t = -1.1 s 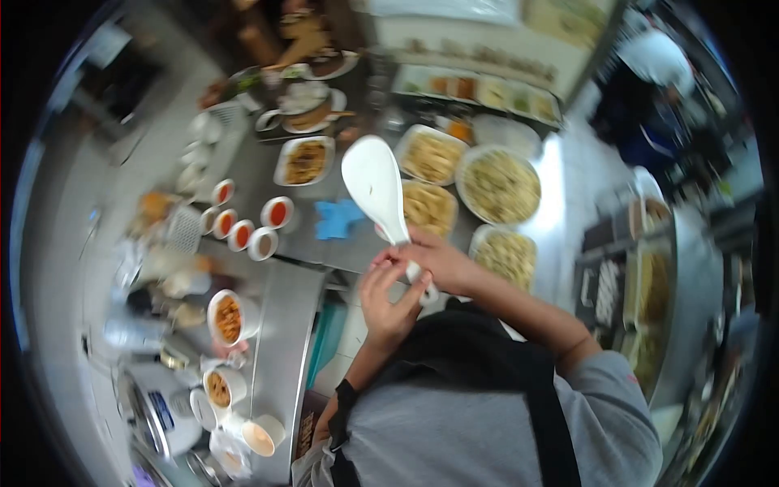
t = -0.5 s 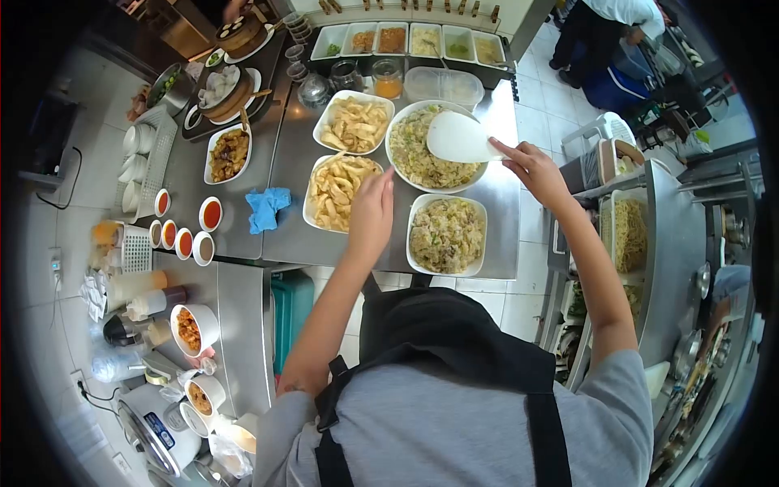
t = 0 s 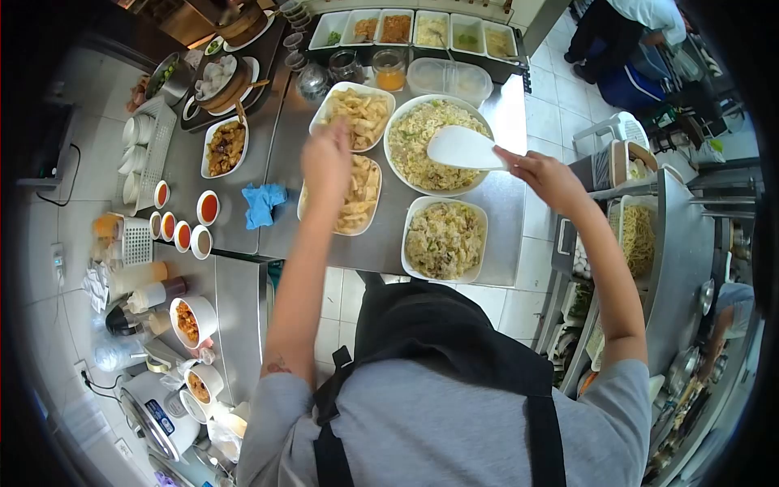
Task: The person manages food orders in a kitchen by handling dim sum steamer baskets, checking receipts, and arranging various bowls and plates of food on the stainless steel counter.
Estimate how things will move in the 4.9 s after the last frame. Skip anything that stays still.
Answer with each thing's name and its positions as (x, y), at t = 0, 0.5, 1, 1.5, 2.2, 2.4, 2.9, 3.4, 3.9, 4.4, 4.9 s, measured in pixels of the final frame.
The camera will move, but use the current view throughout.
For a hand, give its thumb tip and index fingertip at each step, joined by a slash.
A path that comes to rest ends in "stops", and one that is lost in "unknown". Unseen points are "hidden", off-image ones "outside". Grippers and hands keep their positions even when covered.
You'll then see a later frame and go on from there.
white plastic rice paddle: (467, 150) (444, 143) (469, 110) (486, 150) (245, 254) (166, 385) hidden hidden hidden hidden hidden
blue cleaning cloth: (262, 205) (262, 205) (262, 205) (262, 205) (262, 205) (262, 205) (256, 217) (376, 239) (532, 154) (465, 105) (506, 208)
large round bowl of fried rice: (437, 146) (437, 146) (437, 146) (437, 146) (437, 146) (437, 146) (437, 146) (437, 146) (437, 146) (454, 156) (473, 150)
square dish of pale fried strips: (357, 116) (347, 120) (340, 119) stops
left hand: (342, 132)/(340, 121) (308, 130)/(309, 121) (413, 98)/(408, 100) (413, 108)/(409, 112) (295, 296)/(283, 266) (197, 401)/(194, 386) (210, 471)/(211, 466) (209, 431)/(212, 427) (320, 165)/(330, 146) (446, 107)/(439, 107) (439, 160)/(431, 141)
right hand: (515, 170)/(497, 148) (497, 150)/(477, 136) (508, 128)/(499, 118) (514, 187)/(511, 170) (321, 294)/(287, 259) (249, 351)/(218, 328) (272, 228)/(265, 213) (391, 235)/(406, 223) (541, 144)/(542, 129) (478, 103)/(471, 104) (520, 190)/(516, 179)

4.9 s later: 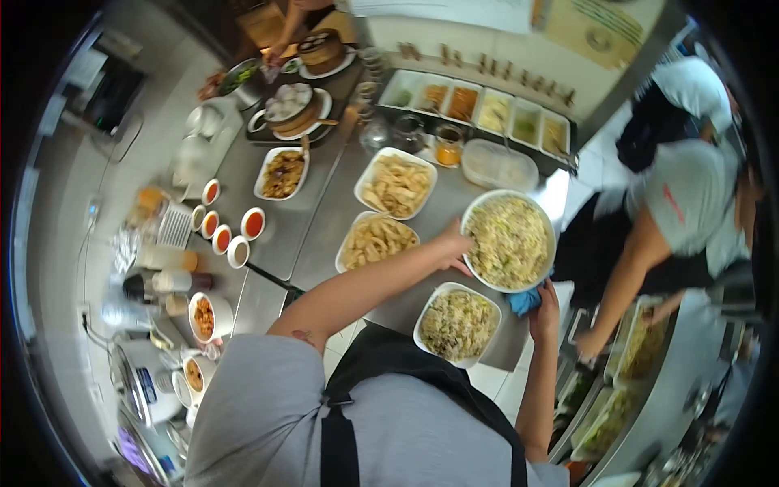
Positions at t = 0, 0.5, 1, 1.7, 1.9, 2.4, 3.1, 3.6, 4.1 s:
blue cleaning cloth: (525, 300) (493, 244) (493, 244) (493, 244) (493, 244) (493, 244) (493, 244) (489, 249) (354, 179)
large round bowl of fried rice: (508, 241) (376, 194) (217, 173) (241, 173) (241, 168) (234, 166) stops
square dish of brown glazed meat: (281, 174) (281, 174) (284, 175) (293, 213) (292, 213) (292, 213) (279, 247) stops
square dish of pale fried strips: (396, 184) (396, 184) (396, 184) (396, 184) (396, 184) (388, 177) (290, 167) (280, 166) (280, 166)
left hand: (474, 246)/(472, 224) (320, 226)/(324, 199) (211, 202)/(209, 202) (242, 200)/(244, 198) (245, 195)/(248, 189) (257, 239)/(260, 235) (278, 274)/(275, 263) (237, 188)/(242, 183) (283, 147)/(279, 147)
right hand: (541, 287)/(540, 274) (473, 203)/(473, 195) (299, 189)/(310, 176) (311, 240)/(330, 227) (363, 218)/(370, 199) (403, 192)/(409, 183) (311, 176)/(314, 170) (488, 239)/(490, 228) (345, 156)/(352, 153)

